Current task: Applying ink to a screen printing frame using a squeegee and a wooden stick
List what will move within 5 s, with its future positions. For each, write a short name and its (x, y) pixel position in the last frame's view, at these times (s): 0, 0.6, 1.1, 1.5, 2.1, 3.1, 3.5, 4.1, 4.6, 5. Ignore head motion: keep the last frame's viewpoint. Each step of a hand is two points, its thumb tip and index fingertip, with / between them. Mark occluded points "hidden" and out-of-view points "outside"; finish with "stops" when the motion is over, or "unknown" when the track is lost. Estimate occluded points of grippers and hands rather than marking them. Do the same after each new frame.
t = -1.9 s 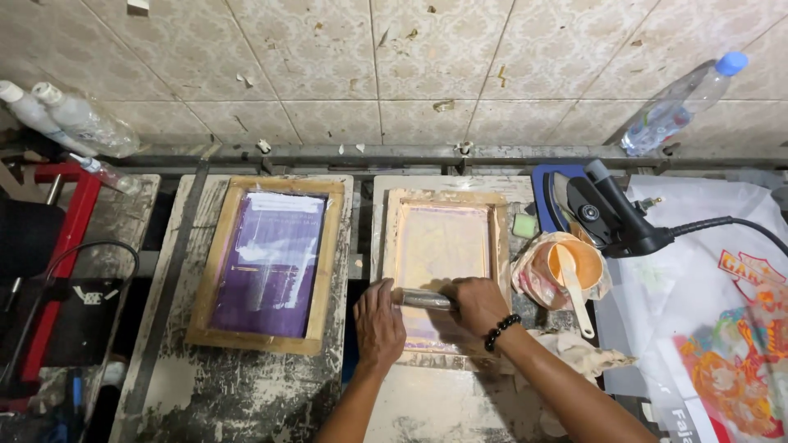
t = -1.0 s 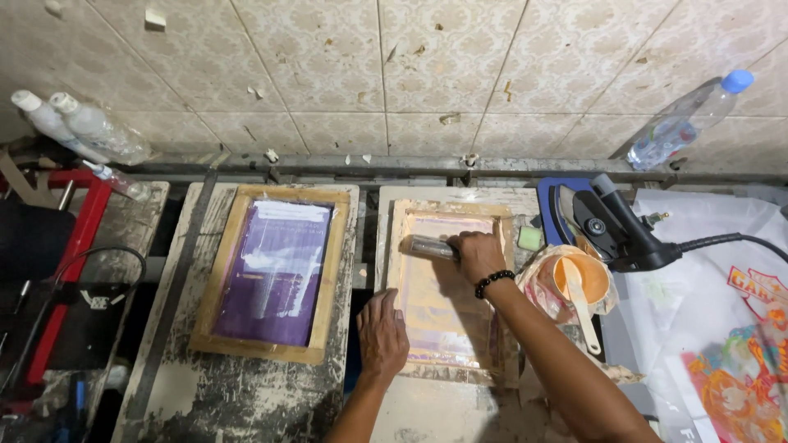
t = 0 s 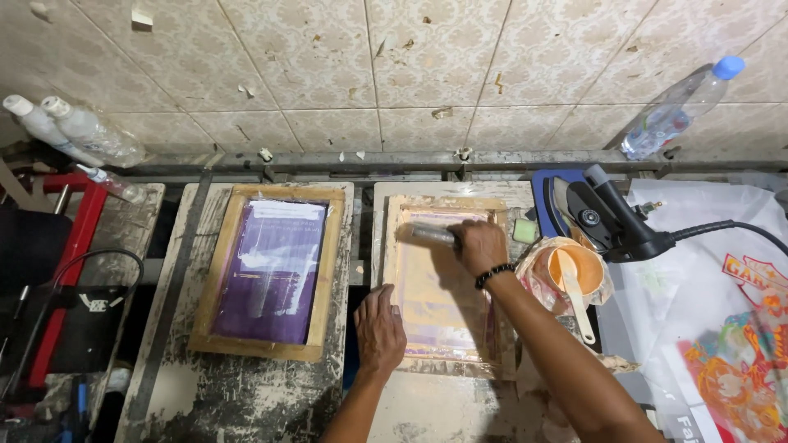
small metal-handled squeegee: (438, 235) (437, 284) (436, 264) (431, 275) (435, 275) (437, 258) (437, 275) (436, 308) (436, 284) (439, 235)
right hand: (461, 231)/(450, 226) (451, 275)/(451, 276) (459, 260)/(448, 253) (453, 272)/(441, 265) (450, 289)/(445, 264) (460, 255)/(450, 248) (459, 274)/(447, 261) (463, 306)/(448, 298) (455, 290)/(444, 275) (461, 232)/(457, 231)

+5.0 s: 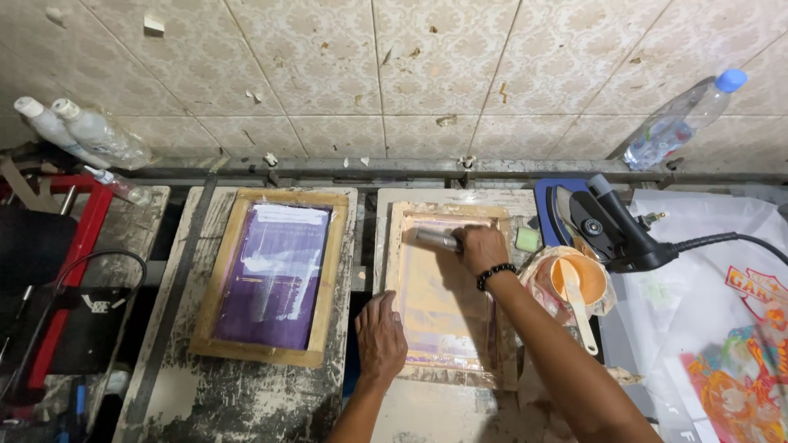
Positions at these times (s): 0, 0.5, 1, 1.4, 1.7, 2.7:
small metal-handled squeegee: (441, 241) (439, 270) (444, 250) (436, 273) (439, 294) (434, 290)
right hand: (463, 239)/(459, 237) (466, 268)/(451, 262) (469, 248)/(460, 243) (457, 275)/(452, 271) (462, 289)/(450, 280) (455, 299)/(455, 298)

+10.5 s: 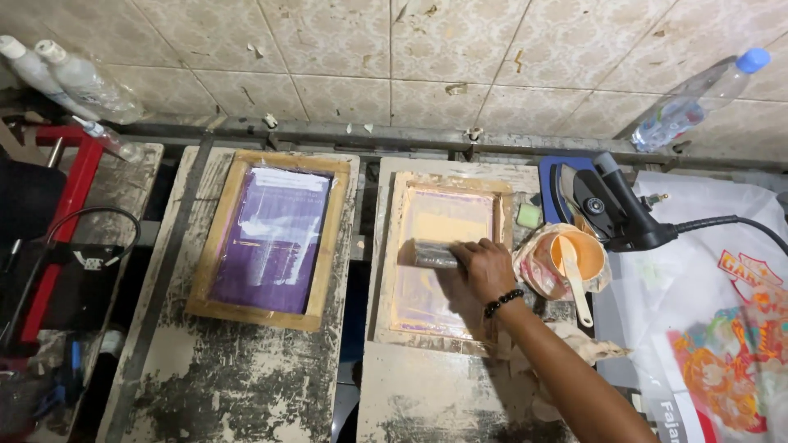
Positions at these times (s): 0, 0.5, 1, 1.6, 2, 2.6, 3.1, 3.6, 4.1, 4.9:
small metal-handled squeegee: (441, 255) (435, 267) (440, 253) (433, 266) (439, 236) (441, 222) (442, 262) (445, 233) (441, 275) (445, 235)
right hand: (462, 264)/(456, 256) (453, 266)/(444, 258) (443, 271)/(451, 245) (451, 268)/(448, 264) (458, 247)/(453, 227) (461, 224)/(460, 226) (470, 274)/(473, 272) (470, 246)/(468, 240) (462, 287)/(462, 287) (469, 250)/(464, 239)

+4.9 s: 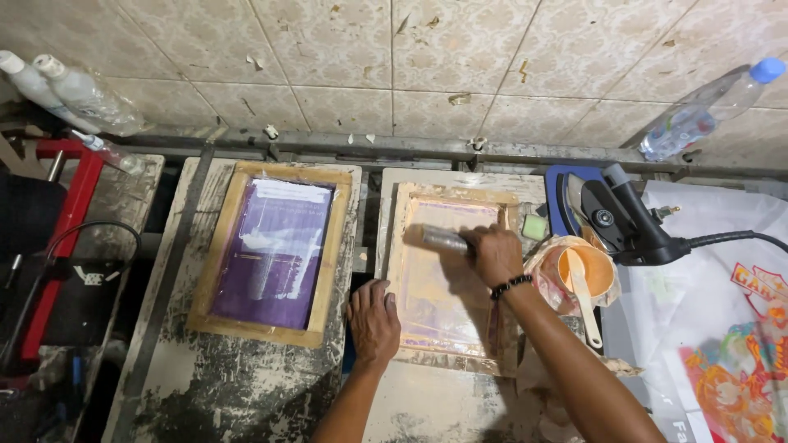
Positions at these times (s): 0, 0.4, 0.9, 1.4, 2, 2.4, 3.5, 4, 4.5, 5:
small metal-handled squeegee: (447, 240) (430, 266) (444, 240) (449, 221) (447, 283) (444, 280) (442, 280) (431, 247) (444, 256) (446, 240)
right hand: (472, 255)/(466, 244) (453, 275)/(455, 274) (462, 248)/(459, 243) (473, 230)/(476, 227) (474, 297)/(477, 291) (470, 293)/(463, 282) (457, 304)/(453, 278) (448, 247)/(451, 248) (467, 266)/(464, 261) (470, 251)/(473, 253)

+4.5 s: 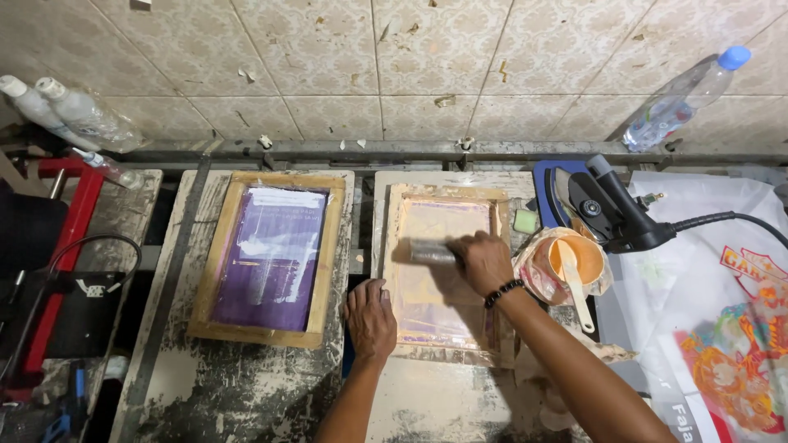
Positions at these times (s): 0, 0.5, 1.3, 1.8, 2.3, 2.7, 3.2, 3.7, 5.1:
small metal-handled squeegee: (436, 252) (438, 237) (435, 239) (440, 220) (442, 302) (433, 265) (431, 221) (427, 305) (441, 231)
right hand: (458, 261)/(456, 256) (462, 247)/(465, 249) (452, 245)/(447, 242) (460, 218)/(458, 217) (466, 315)/(468, 308) (452, 291)/(443, 264) (451, 220)/(444, 212) (449, 310)/(451, 309) (456, 246)/(458, 232)

